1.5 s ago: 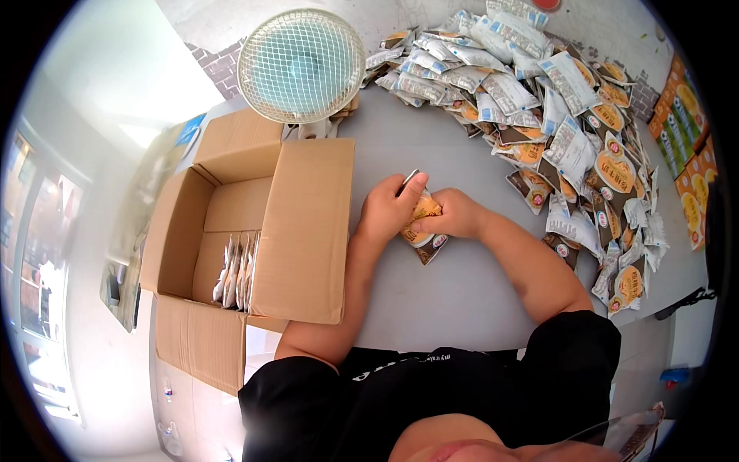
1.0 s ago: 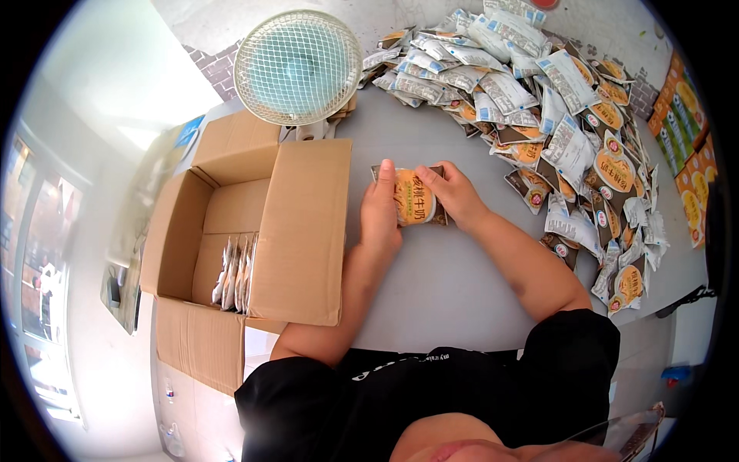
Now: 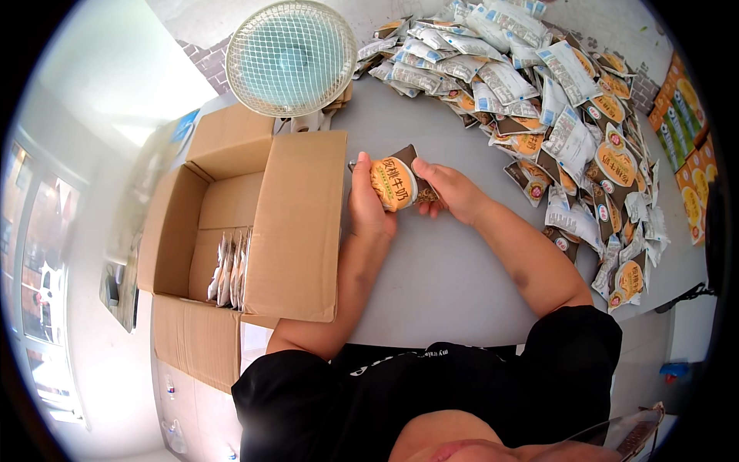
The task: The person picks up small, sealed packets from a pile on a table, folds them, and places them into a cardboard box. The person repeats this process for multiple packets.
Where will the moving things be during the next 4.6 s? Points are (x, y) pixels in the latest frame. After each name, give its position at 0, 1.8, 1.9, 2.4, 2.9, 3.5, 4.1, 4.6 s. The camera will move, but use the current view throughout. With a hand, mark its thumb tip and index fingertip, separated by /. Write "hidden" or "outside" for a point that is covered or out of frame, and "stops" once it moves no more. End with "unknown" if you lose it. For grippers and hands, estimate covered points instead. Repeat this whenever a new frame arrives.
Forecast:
brown and white milk packet: (395, 181) (413, 184) (411, 183) (415, 181) (431, 155) (406, 177) (417, 192) (417, 192)
left hand: (361, 157)/(385, 159) (399, 163)/(403, 167) (393, 161)/(395, 165) (386, 154)/(399, 163) (369, 152)/(388, 159) (392, 163)/(398, 156) (409, 164)/(414, 172) (406, 162)/(414, 174)
right hand: (418, 157)/(414, 188) (417, 177)/(414, 192) (416, 175)/(413, 189) (419, 170)/(412, 180) (426, 166)/(429, 157) (420, 170)/(435, 158) (431, 151)/(424, 172) (435, 144)/(419, 167)

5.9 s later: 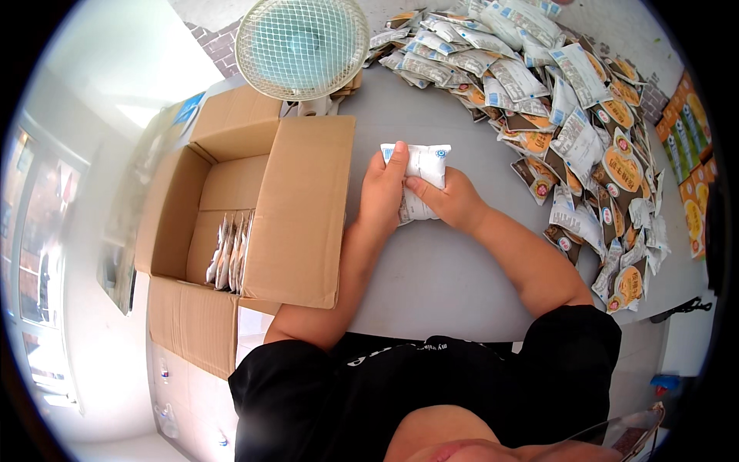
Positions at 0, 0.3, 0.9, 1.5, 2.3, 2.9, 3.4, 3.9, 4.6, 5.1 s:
brown and white milk packet: (418, 181) (419, 186) (410, 184) (419, 187) (402, 160) (434, 170) (430, 171) (432, 180) (430, 159) (427, 165)
left hand: (385, 139)/(409, 154) (385, 139)/(399, 149) (393, 141)/(400, 154) (393, 149)/(402, 161) (371, 146)/(387, 143) (449, 187)/(446, 183) (439, 180)/(440, 172) (425, 180)/(427, 169) (428, 166)/(424, 161) (417, 156)/(421, 155)
right hand: (411, 183)/(404, 177) (412, 188)/(405, 183) (427, 160)/(424, 172) (437, 142)/(424, 158) (426, 151)/(415, 164) (451, 133)/(437, 142) (450, 128)/(431, 141) (437, 163)/(425, 159) (437, 148)/(429, 142) (436, 151)/(428, 147)

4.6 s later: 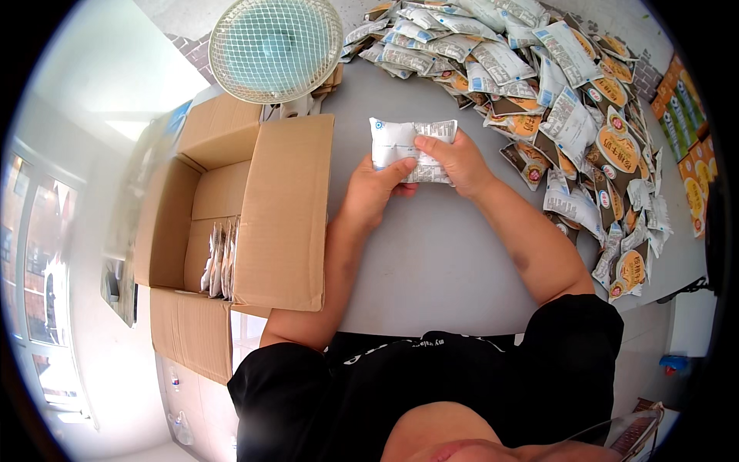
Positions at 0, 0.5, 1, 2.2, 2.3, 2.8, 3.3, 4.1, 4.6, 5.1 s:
brown and white milk packet: (413, 151) (410, 157) (407, 161) (402, 159) (403, 159) stops
left hand: (411, 158)/(409, 154) (399, 149)/(405, 148) (394, 145)/(399, 150) (391, 142)/(397, 146) (383, 137)/(396, 147) (391, 140)/(400, 148) (386, 141)/(395, 147) (381, 137)/(397, 148) (376, 137)/(396, 148) (399, 149)/(403, 149)
right hand: (419, 139)/(412, 134) (419, 142)/(411, 139) (418, 136)/(407, 142) (410, 162)/(404, 150) (412, 154)/(405, 151) (415, 140)/(405, 156) (412, 170)/(401, 159) (418, 140)/(405, 155) (417, 145)/(405, 153) (414, 163)/(404, 156)

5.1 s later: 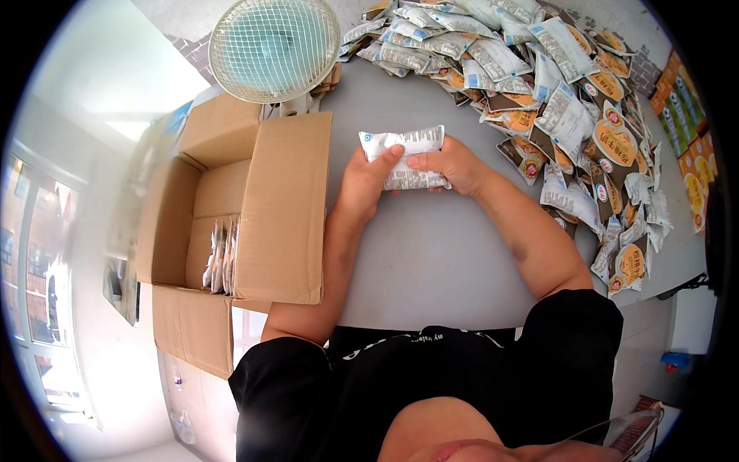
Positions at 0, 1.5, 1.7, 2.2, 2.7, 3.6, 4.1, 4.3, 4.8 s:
brown and white milk packet: (404, 158) (403, 160) (403, 163) (419, 235) (411, 279) (201, 247) (203, 258) stops
left hand: (396, 146)/(400, 146) (388, 142)/(398, 140) (372, 145)/(375, 142) (407, 246)/(390, 227) (403, 302)/(395, 274) (200, 262)/(195, 266) (195, 217)/(193, 208) (285, 134)/(286, 122) (465, 90)/(472, 70)
right hand: (410, 159)/(401, 153) (412, 168)/(399, 148) (411, 170)/(396, 152) (423, 227)/(403, 216) (419, 198)/(404, 202) (419, 150)/(423, 155) (413, 155)/(414, 156) (417, 154)/(419, 155) (411, 158)/(407, 146)

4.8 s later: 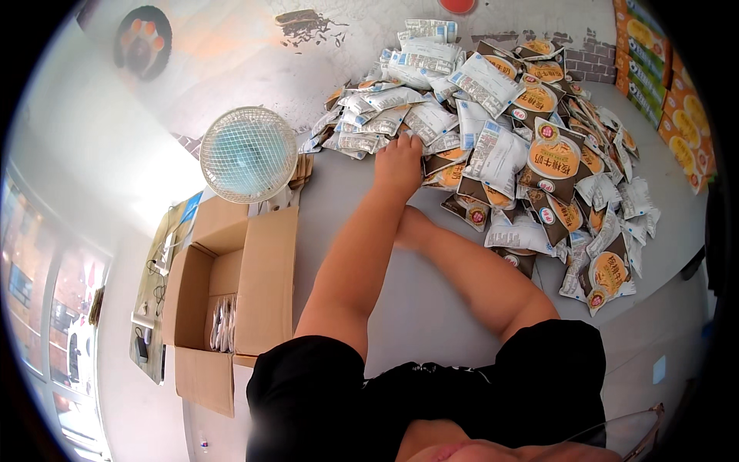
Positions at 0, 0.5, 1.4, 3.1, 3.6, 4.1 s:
brown and white milk packet: (408, 137) (349, 178) (370, 231) (378, 238) (365, 226) (359, 242)
left hand: (411, 159)/(414, 138) (349, 194)/(355, 192) (348, 214)/(367, 221) (354, 221)/(375, 234) (344, 211)/(354, 220) (326, 210)/(344, 215)
right hand: (375, 231)/(373, 221) (379, 211)/(377, 207) (362, 217)/(360, 213) (386, 184)/(375, 204) (359, 237)/(367, 237) (359, 255)/(361, 248)

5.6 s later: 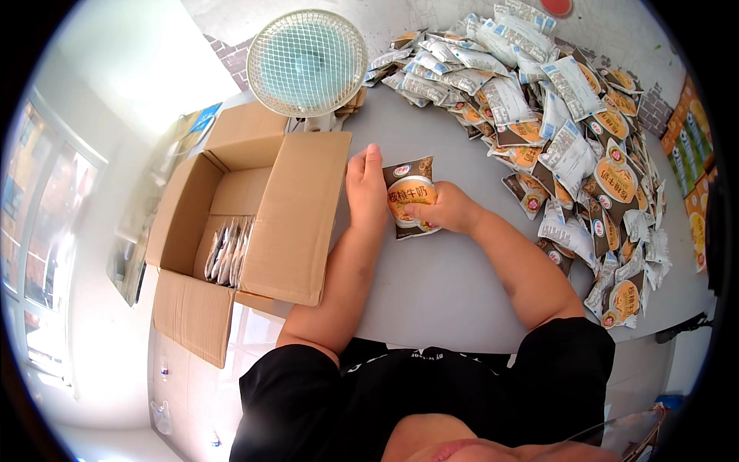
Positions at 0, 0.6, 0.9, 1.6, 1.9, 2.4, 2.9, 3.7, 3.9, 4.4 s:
brown and white milk packet: (412, 198) (401, 187) (417, 191) (431, 205) (428, 203) (398, 180) (408, 183) (419, 194) stops
left hand: (369, 146)/(378, 152) (366, 146)/(380, 159) (393, 150)/(406, 162) (423, 168)/(420, 183) (414, 165)/(414, 176) (369, 153)/(383, 159) (377, 153)/(393, 161) (390, 149)/(408, 159) (386, 153)/(406, 161) (383, 152)/(409, 158)
right hand: (407, 211)/(404, 207) (431, 157)/(426, 173) (436, 153)/(434, 171) (440, 150)/(443, 179) (431, 156)/(436, 179) (406, 185)/(420, 208) (407, 204)/(418, 212) (420, 209)/(427, 220) (415, 205)/(426, 220) (420, 194)/(425, 213)

